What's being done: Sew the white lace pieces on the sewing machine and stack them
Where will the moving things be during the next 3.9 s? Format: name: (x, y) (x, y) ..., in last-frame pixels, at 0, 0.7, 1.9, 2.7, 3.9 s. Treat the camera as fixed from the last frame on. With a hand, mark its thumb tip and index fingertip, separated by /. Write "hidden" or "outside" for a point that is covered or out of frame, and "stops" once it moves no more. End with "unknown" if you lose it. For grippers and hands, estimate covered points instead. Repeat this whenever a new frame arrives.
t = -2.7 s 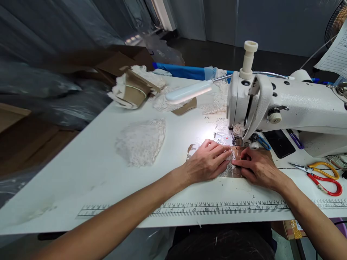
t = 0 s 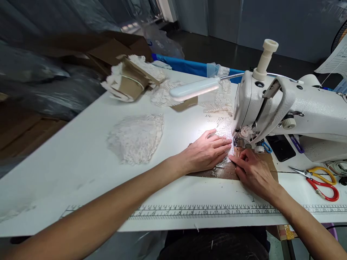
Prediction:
white lace piece: (221, 144) (220, 141) (220, 140) (221, 135) (220, 138)
right hand: (238, 165)/(228, 158) (239, 163)/(229, 157) (239, 159)/(231, 150) (251, 146)/(248, 151) (250, 150)/(243, 150)

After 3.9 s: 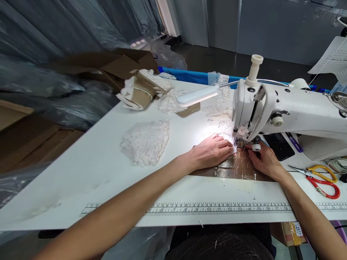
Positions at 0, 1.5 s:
left hand: (233, 151)/(231, 151) (231, 153)/(225, 155)
right hand: (249, 150)/(243, 151) (241, 159)/(234, 151)

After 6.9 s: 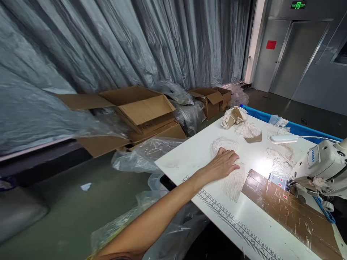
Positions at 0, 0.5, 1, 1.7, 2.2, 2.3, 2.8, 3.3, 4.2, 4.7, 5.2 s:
white lace piece: (233, 179) (256, 200) (276, 239) (269, 201) (272, 203) (273, 204) (269, 197) (272, 192) (273, 192) (271, 190) (271, 190)
left hand: (239, 165)/(236, 163) (265, 195)/(261, 196) (286, 215)/(287, 211) (285, 194)/(284, 195) (287, 190)/(281, 193) (287, 192)/(282, 193) (288, 186)/(279, 188) (282, 211)/(277, 208) (289, 205)/(287, 207) (285, 205)/(281, 207) (284, 205)/(283, 208)

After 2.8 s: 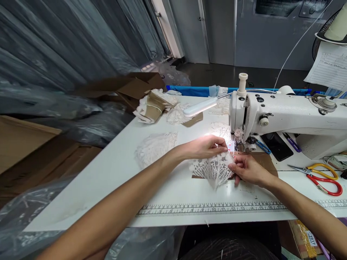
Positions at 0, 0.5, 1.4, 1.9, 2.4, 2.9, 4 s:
white lace piece: (216, 168) (219, 163) (220, 161) (218, 161) (218, 161) (220, 160) (221, 161)
left hand: (229, 150)/(225, 155) (229, 173)/(226, 172) (232, 165)/(233, 167) (231, 166)/(230, 170) (230, 167)/(231, 170) (231, 166)/(231, 158) (233, 169)/(231, 159)
right hand: (226, 165)/(231, 171) (243, 159)/(238, 158) (243, 173)/(233, 173) (246, 167)/(233, 164) (247, 161)/(235, 156) (244, 172)/(231, 170) (242, 170)/(232, 170)

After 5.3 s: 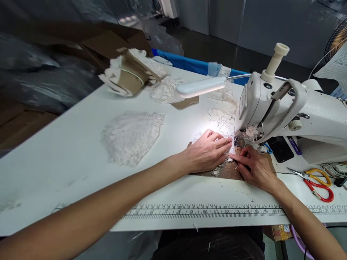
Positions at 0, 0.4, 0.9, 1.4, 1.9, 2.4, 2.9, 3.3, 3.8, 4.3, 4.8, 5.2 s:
white lace piece: (218, 148) (217, 147) (218, 148) (218, 147) (218, 146) (218, 146) (218, 145) (217, 145) (217, 144) (217, 143) (217, 138) (216, 137)
left hand: (229, 152)/(230, 147) (228, 152)/(230, 146) (229, 152)/(231, 147) (229, 153)/(231, 147) (229, 153)/(231, 147) (228, 153)/(231, 147) (230, 153)/(231, 152) (230, 154)/(230, 153) (230, 151)/(230, 148) (229, 147)/(227, 147) (228, 148)/(230, 146) (229, 138)/(227, 144)
right hand: (239, 164)/(227, 156) (239, 163)/(228, 156) (239, 166)/(228, 156) (239, 166)/(229, 156) (240, 165)/(229, 156) (240, 164)/(228, 156) (240, 163)/(230, 157) (239, 164)/(230, 156) (238, 161)/(231, 152) (238, 158)/(232, 147) (251, 147)/(251, 151) (241, 155)/(236, 152)

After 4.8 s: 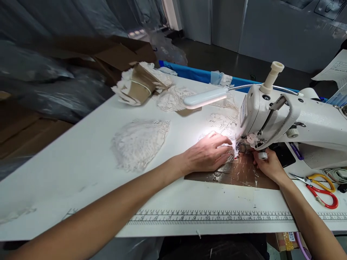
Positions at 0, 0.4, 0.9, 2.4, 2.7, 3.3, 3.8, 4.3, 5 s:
left hand: (230, 155)/(231, 152) (231, 145)/(228, 150) (232, 155)/(231, 157) (234, 151)/(232, 147) (233, 149)/(233, 144) (230, 148)/(234, 141) (228, 162)/(229, 155) (233, 147)/(233, 150) (232, 173)/(226, 178)
right hand: (252, 153)/(252, 157) (243, 161)/(237, 158) (239, 166)/(232, 157) (249, 157)/(250, 158) (239, 154)/(243, 154) (235, 151)/(240, 151) (250, 155)/(251, 158) (242, 161)/(237, 156) (255, 153)/(252, 149)

